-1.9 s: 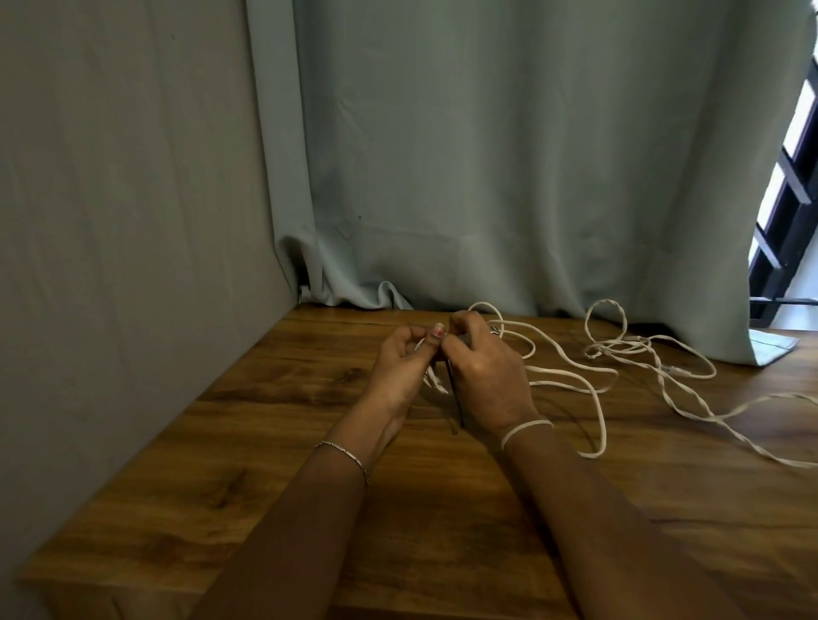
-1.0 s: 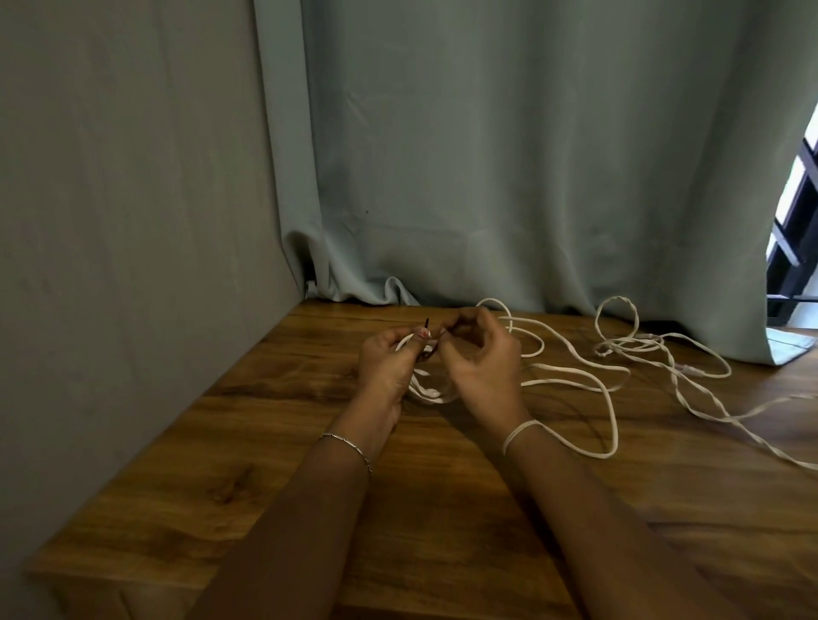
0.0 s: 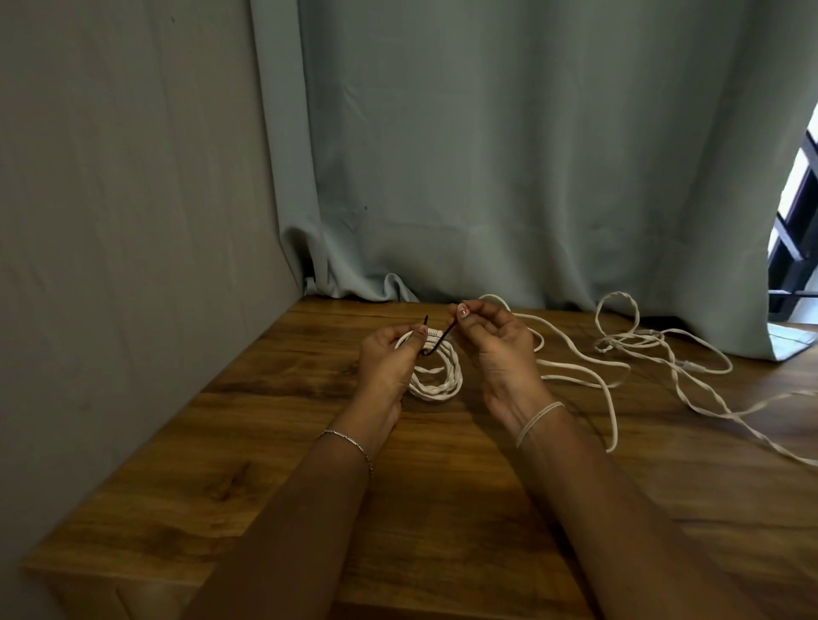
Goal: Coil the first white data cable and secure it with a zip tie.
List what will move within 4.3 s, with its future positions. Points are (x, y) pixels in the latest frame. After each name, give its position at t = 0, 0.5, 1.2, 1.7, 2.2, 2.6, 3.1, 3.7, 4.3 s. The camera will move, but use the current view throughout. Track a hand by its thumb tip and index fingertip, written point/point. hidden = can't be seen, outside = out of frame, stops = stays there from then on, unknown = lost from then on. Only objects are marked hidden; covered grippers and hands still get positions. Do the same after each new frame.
coiled white data cable: (431, 366) (435, 364) (437, 359) (436, 359) (435, 360) (438, 368) (449, 376) (453, 389) (446, 384)
black zip tie: (435, 346) (441, 352) (447, 347) stops
left hand: (427, 330)/(425, 327) (436, 325)/(432, 322) (445, 323)/(446, 320) (443, 325)/(445, 323) (443, 324)/(445, 320) (447, 333)/(445, 325) (452, 339)/(457, 332) (451, 355)/(456, 335) (447, 342)/(451, 343)
right hand: (456, 313)/(460, 303) (455, 314)/(458, 305) (456, 320)/(455, 310) (456, 323)/(455, 314) (450, 327)/(452, 317) (457, 322)/(453, 317) (470, 317)/(466, 317) stops

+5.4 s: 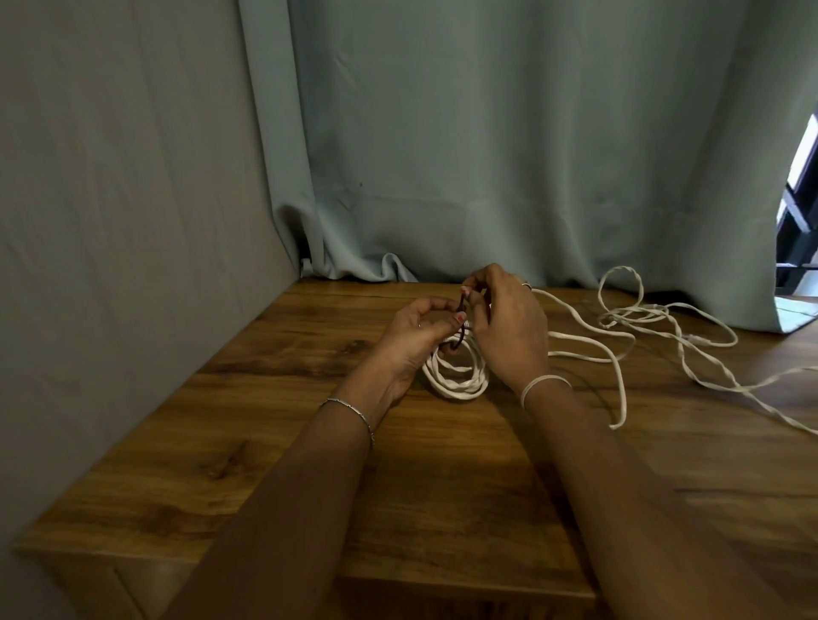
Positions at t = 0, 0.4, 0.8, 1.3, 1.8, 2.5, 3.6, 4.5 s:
coiled white data cable: (455, 363) (458, 367) (448, 360) (456, 362) (457, 361) (442, 337) (451, 340) (431, 337)
black zip tie: (460, 322) (465, 313) (447, 316) (457, 311) (460, 309) (440, 294) (452, 314) (441, 306)
left hand: (464, 319)/(462, 307) (464, 324)/(465, 319) (451, 315)/(445, 316) (459, 316)/(451, 318) (464, 320)/(458, 321) (446, 315)/(439, 303) (452, 327)/(450, 308) (411, 303)/(423, 309)
right hand: (471, 289)/(470, 287) (490, 272)/(488, 270) (450, 299)/(447, 293) (463, 290)/(463, 288) (470, 292)/(466, 289) (465, 292)/(458, 283) (450, 307)/(442, 286) (435, 318)/(438, 293)

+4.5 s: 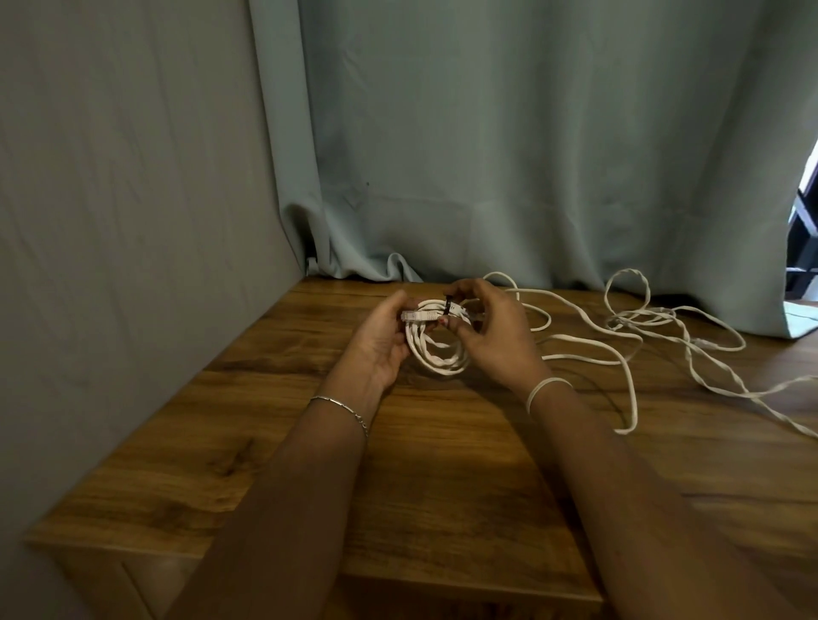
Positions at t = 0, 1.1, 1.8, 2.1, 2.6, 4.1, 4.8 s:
black zip tie: (447, 307) hidden (431, 309) (442, 302) hidden (452, 299) (449, 314)
left hand: (417, 303)/(430, 309) (433, 309)/(443, 316) (431, 301)/(434, 304) (433, 296)/(438, 301) (454, 298)/(444, 293) (451, 304)/(443, 290) (449, 303)/(442, 302)
right hand: (441, 318)/(445, 294) (432, 329)/(435, 312) (434, 317)/(435, 300) (441, 312)/(448, 301) (453, 305)/(457, 287) (449, 306)/(455, 289) (444, 314)/(448, 295)

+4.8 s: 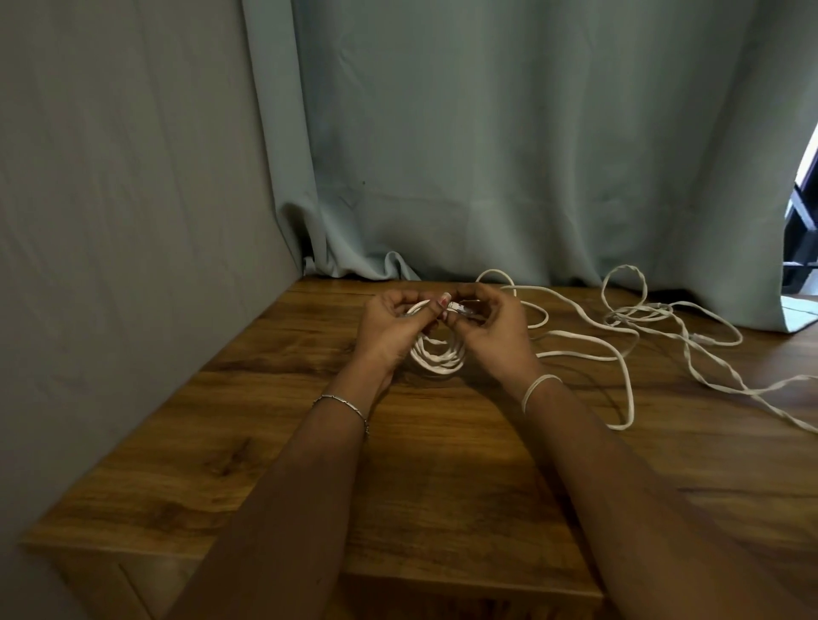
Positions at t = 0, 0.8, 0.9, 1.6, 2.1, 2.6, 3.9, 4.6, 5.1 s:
left hand: (445, 301)/(438, 300) (454, 310)/(446, 301) (456, 309)/(449, 297) (457, 313)/(448, 301) (458, 318)/(451, 305) (457, 321)/(453, 306) (455, 317)/(449, 303) (451, 316)/(442, 317) (453, 316)/(448, 317)
right hand: (440, 313)/(444, 293) (458, 301)/(456, 305) (458, 299)/(456, 300) (452, 306)/(451, 301) (451, 311)/(454, 309) (460, 306)/(457, 308) (460, 307)/(458, 308) (460, 312)/(453, 304) (459, 312)/(454, 300)

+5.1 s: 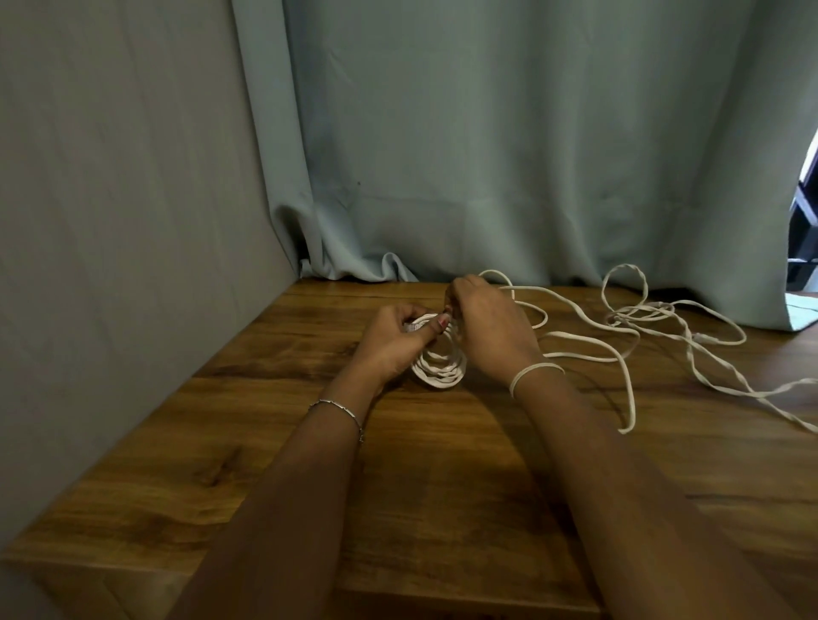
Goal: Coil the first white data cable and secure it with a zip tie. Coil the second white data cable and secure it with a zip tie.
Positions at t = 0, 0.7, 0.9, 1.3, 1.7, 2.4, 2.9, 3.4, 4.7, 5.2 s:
coiled white data cable: (438, 352) (436, 332) (430, 323) (508, 361) outside outside outside outside hidden hidden
black zip tie: (444, 318) (429, 298) (420, 292) (503, 328) outside outside outside outside hidden hidden
smooth white data cable: (582, 337) (582, 337) (582, 337) (582, 337) (582, 337) (582, 337) (582, 337) (582, 337) (463, 300) (463, 280)
left hand: (449, 318)/(444, 319) (438, 301)/(438, 314) (426, 296)/(428, 306) (472, 299)/(500, 325) (683, 336)/(725, 370) (795, 393)/(791, 396) (797, 393)/(803, 397) (689, 355)/(696, 360) (430, 309)/(427, 311) (397, 260)/(420, 290)
right hand: (455, 314)/(450, 301) (458, 284)/(455, 290) (451, 283)/(444, 292) (520, 315)/(506, 320) (805, 355)/(788, 362) outside outside outside (493, 298)/(504, 320) (501, 327)/(530, 300)

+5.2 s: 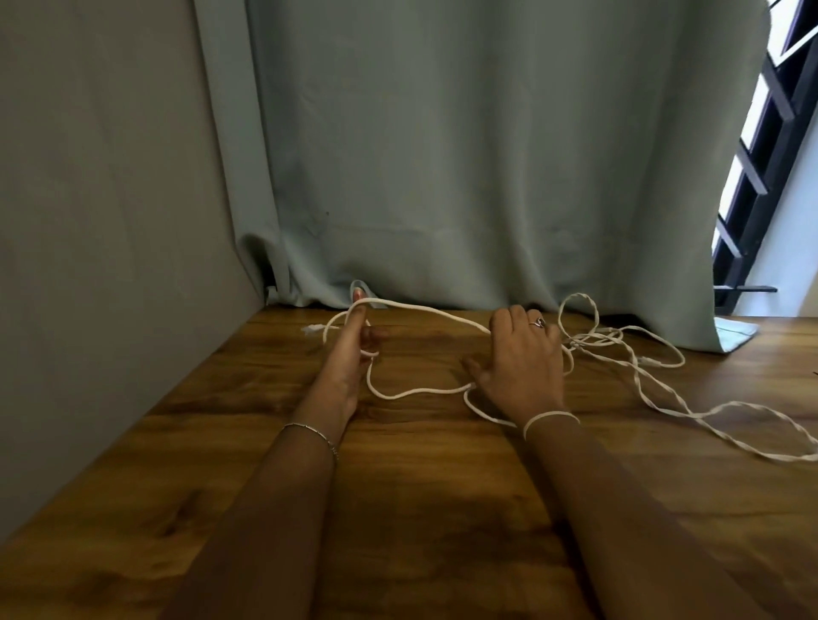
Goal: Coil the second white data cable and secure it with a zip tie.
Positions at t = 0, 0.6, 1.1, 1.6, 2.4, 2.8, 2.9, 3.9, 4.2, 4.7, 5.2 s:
smooth white data cable: (428, 312) (428, 314) (430, 297) (412, 357) (455, 335) (446, 336) (434, 339) (419, 363) (425, 358) (426, 342) (403, 356)
left hand: (365, 293)/(387, 321) (364, 297)/(391, 330) (396, 315)/(408, 299) (380, 310)/(410, 308) (446, 334)/(454, 358) (414, 310)/(409, 341) (402, 297)/(398, 330) (404, 317)/(407, 337) (417, 333)/(421, 372) (382, 302)/(396, 324) (371, 304)/(392, 302)
right hand: (465, 356)/(492, 330) (464, 366)/(480, 313) (470, 356)/(493, 307) (405, 366)/(412, 373) (470, 313)/(463, 309) (441, 334)/(434, 329) (431, 348)/(427, 346) (422, 374)/(419, 356) (432, 378)/(421, 351) (446, 372)/(440, 353) (413, 384)/(406, 376)

